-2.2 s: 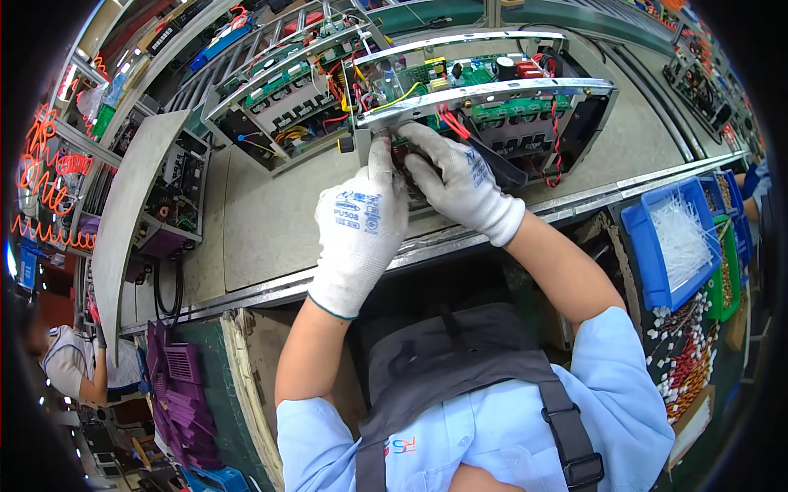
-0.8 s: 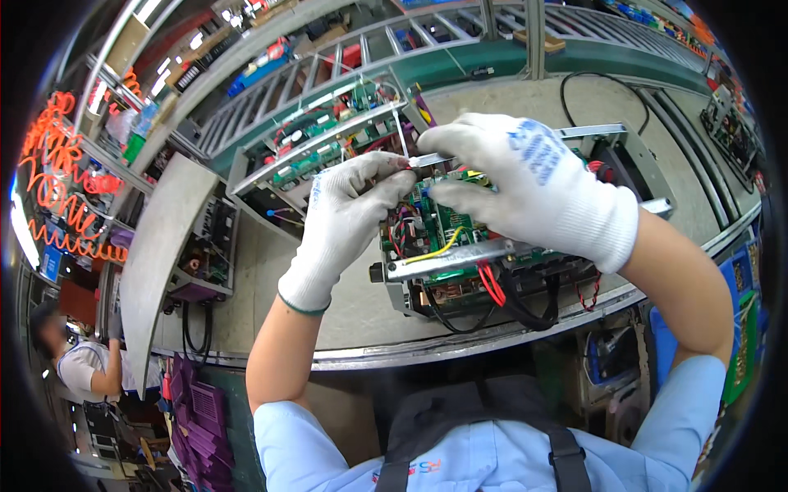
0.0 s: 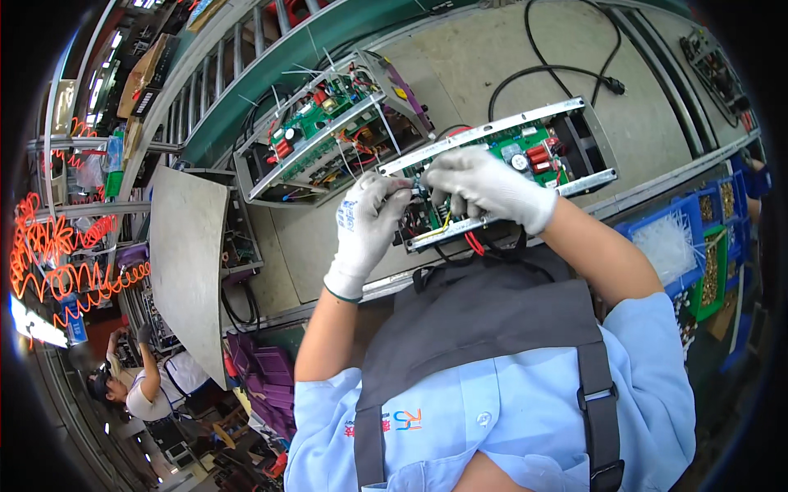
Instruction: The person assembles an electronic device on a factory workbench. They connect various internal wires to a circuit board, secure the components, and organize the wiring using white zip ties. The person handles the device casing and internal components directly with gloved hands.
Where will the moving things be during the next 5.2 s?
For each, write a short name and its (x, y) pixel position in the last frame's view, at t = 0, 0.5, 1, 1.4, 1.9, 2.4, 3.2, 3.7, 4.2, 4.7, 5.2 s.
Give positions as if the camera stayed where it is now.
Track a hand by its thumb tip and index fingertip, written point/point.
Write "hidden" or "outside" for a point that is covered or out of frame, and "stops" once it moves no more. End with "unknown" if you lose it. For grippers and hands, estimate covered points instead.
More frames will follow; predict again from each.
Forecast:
open metal device chassis with circuit boards: (499, 176) (499, 176) (499, 176) (499, 176) (499, 176) (499, 176) (499, 176) (499, 176) (481, 168) (495, 207) (449, 181)
wire with white connector: (415, 184) (407, 200) (405, 198) (407, 198) hidden hidden hidden hidden hidden hidden hidden
left hand: (405, 198)/(407, 192) (409, 220)/(408, 209) (409, 223)/(407, 214) (409, 222)/(406, 213) (409, 219)/(404, 211) (408, 225)/(398, 189) (417, 323)/(389, 310) (419, 263)/(381, 243) (405, 235)/(394, 210) (417, 287)/(410, 263) (381, 244)/(379, 239)
right hand: (433, 180)/(432, 192) (485, 256)/(470, 258) (461, 296)/(447, 261) (452, 282)/(436, 259) (455, 289)/(434, 251) (506, 309)/(478, 289) (506, 354)/(497, 339) (605, 233)/(625, 203) (573, 169)/(575, 156) (577, 170)/(580, 154) (544, 118)/(537, 107)

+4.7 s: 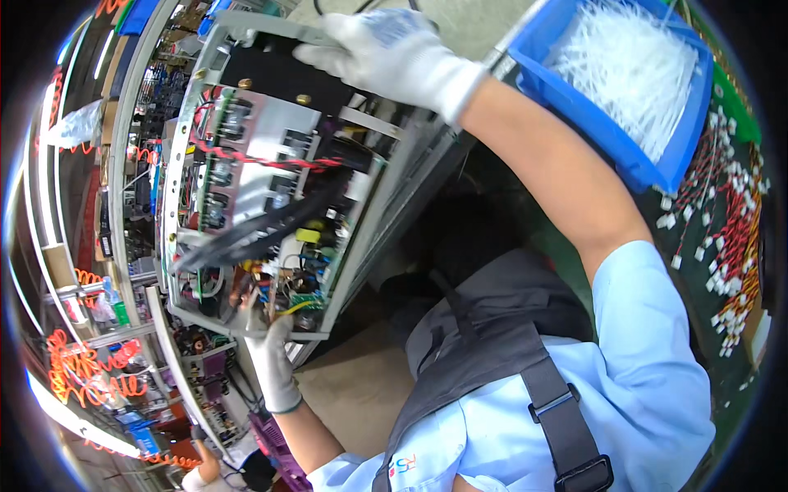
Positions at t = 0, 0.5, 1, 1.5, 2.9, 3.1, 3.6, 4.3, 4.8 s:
open metal device chassis with circuit boards: (277, 184) (250, 191) (253, 178) (252, 180) (297, 186) (303, 194) (298, 206) (299, 187) (293, 190)
left hand: (281, 319)/(272, 295) (235, 286)/(244, 282) (232, 282)/(241, 276) (231, 283)/(239, 277) (304, 327)/(286, 319) (317, 329)/(293, 318) (303, 313)/(279, 306) (296, 306)/(273, 296) (285, 321)/(270, 303)
right hand: (309, 59)/(334, 41) (281, 55)/(278, 53) (283, 52)/(273, 44) (284, 56)/(273, 47) (377, 65)/(373, 40) (397, 66)/(393, 40) (397, 49)/(402, 22) (418, 29)/(403, 7) (416, 21)/outside

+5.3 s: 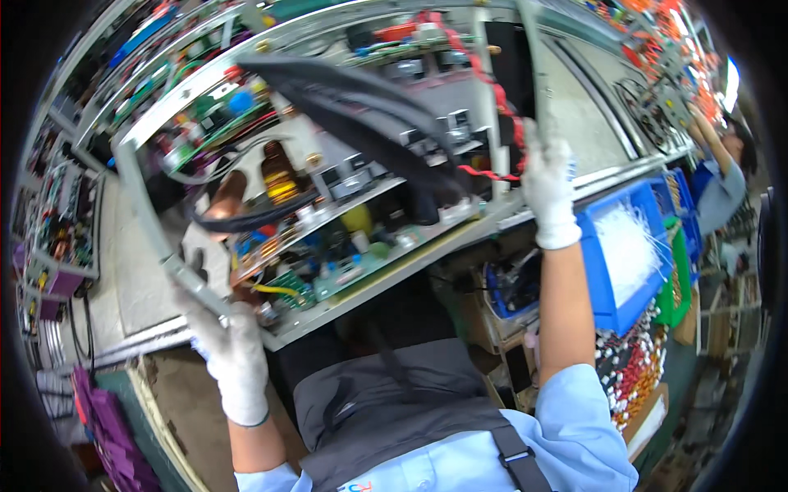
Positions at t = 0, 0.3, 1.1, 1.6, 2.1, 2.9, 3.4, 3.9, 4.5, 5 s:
open metal device chassis with circuit boards: (351, 172) (363, 155) (342, 186) (347, 170) (332, 178) (340, 171) (341, 162) (359, 193) (339, 155) (322, 138)
left hand: (228, 301)/(182, 273) (217, 286)/(178, 257) (229, 279)/(186, 249) (244, 271)/(216, 238) (229, 283)/(200, 247) (201, 285)/(178, 244) (206, 288)/(175, 252) (251, 293)/(213, 262) (237, 260)/(217, 239) (222, 251)/(210, 235)
right hand: (522, 145)/(524, 120) (518, 128)/(524, 115) (544, 149)/(541, 120) (542, 133)/(538, 113) (530, 132)/(536, 113) (527, 124)/(530, 106) (527, 131)/(533, 111) (502, 184)/(511, 166) (459, 244)/(461, 217) (500, 241)/(540, 202)

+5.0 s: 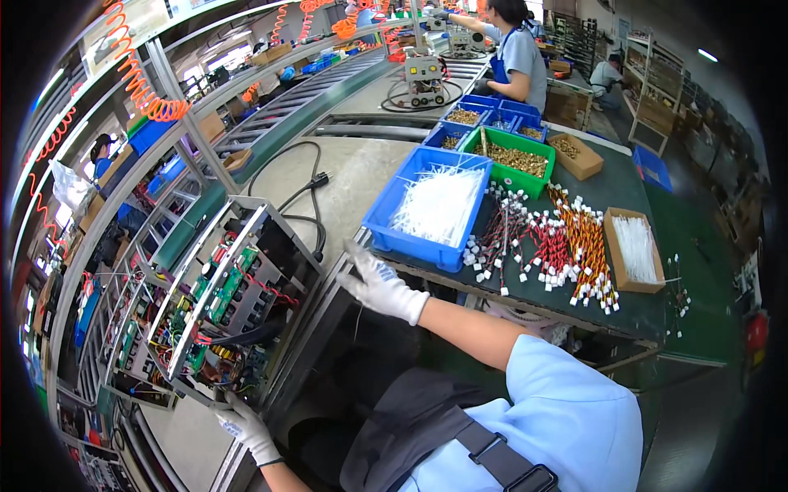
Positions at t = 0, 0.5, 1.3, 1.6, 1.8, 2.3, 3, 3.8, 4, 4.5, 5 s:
open metal device chassis with circuit boards: (236, 307) (238, 305) (227, 323) stops
bunch of white zip ties: hidden hidden hidden hidden hidden (456, 227) (410, 163) (320, 385) hidden hidden hidden
left hand: (227, 396)/(217, 395) (233, 403)/(211, 404) (211, 441)/(197, 437) (209, 439)/(196, 439) (214, 426)/(199, 429) (211, 428)/(198, 432) (221, 430)/(202, 423) (340, 390)/(326, 370) (347, 385)/(346, 383) (336, 382)/(344, 390) (181, 418)/(188, 418)
right hand: (340, 281)/(347, 242) (314, 249)/(308, 234) (449, 210)/(439, 204) (461, 237)/(459, 234) (464, 238)/(464, 236) (469, 238)/(462, 233) (421, 126)/(415, 126) (303, 371)/(298, 376) (310, 384)/(306, 384) (319, 387)/(305, 377) (283, 268)/(280, 255)

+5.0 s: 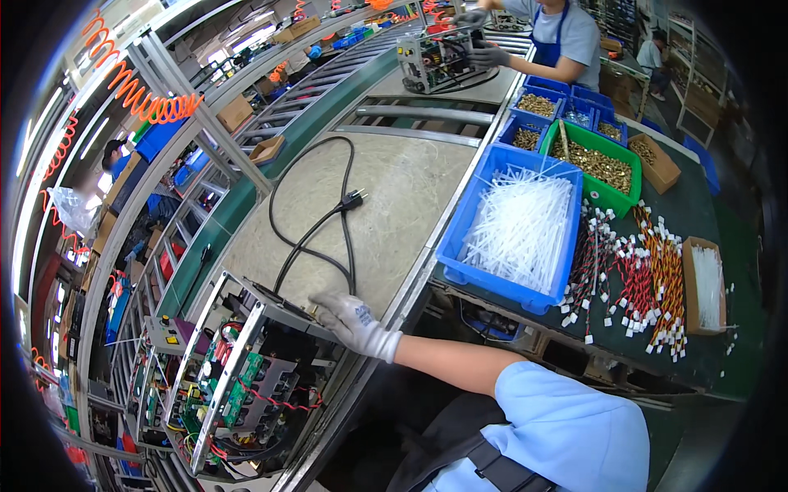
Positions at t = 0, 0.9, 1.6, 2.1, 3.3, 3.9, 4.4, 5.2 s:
open metal device chassis with circuit boards: (256, 381) (258, 386) (254, 385) (241, 369) (243, 359) (237, 373) (235, 380) (255, 386)
bunch of white zip ties: hidden hidden hidden hidden (154, 389) (164, 395) (167, 405) (302, 470)
left hand: outside/(232, 486) (212, 480)/(185, 472) (203, 474)/(184, 470) (174, 427)/(162, 422) (159, 397)/(147, 392) (167, 404)/(152, 397) (167, 408)/(153, 404) (266, 488)/(238, 477)
right hand: (321, 316)/(315, 296) (323, 320)/(317, 315) (319, 334)/(308, 300) (287, 293)/(284, 272) (306, 351)/(306, 324) (276, 319)/(238, 284) (262, 301)/(232, 268) (327, 389)/(296, 357)

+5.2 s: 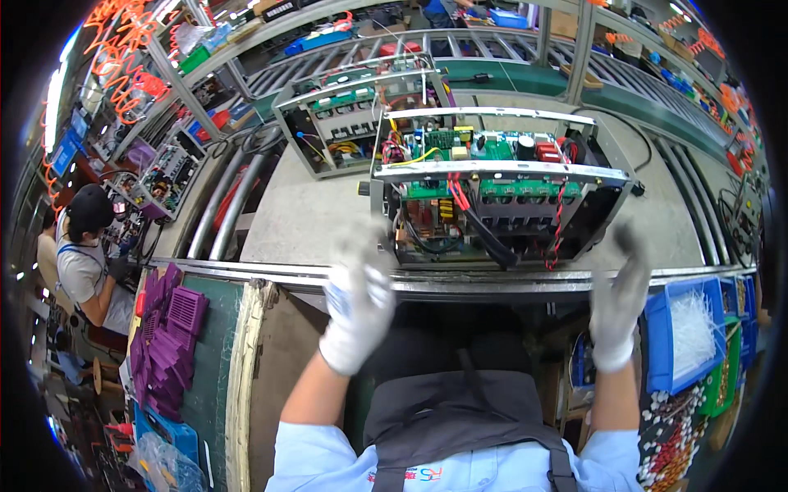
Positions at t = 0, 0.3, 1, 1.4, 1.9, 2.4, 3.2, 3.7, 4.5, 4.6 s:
bunch of white zip ties: (460, 290) (485, 365) (466, 358) (387, 226) (408, 213) (390, 206) (392, 160) (361, 173) hidden hidden
single white zip tie: hidden hidden (500, 343) (419, 246) (424, 176) (426, 174) (417, 149) (410, 132) (396, 209) (396, 209)
left hand: (399, 263)/(397, 227) (490, 377)/(503, 365) (472, 351)/(483, 332) (423, 226)/(428, 217) (435, 195)/(431, 195) (428, 189)/(437, 199) (426, 155)/(420, 168) (421, 171)/(415, 160) (436, 312)/(438, 310) (428, 307)/(430, 303)
right hand: (591, 268)/(619, 229) (497, 366)/(496, 351) (526, 334)/(523, 325) (437, 155)/(439, 148) (437, 166)/(424, 155) (433, 164)/(426, 155) (438, 158)/(431, 151) (448, 168)/(430, 153) (553, 294)/(567, 263) (540, 293)/(551, 263)

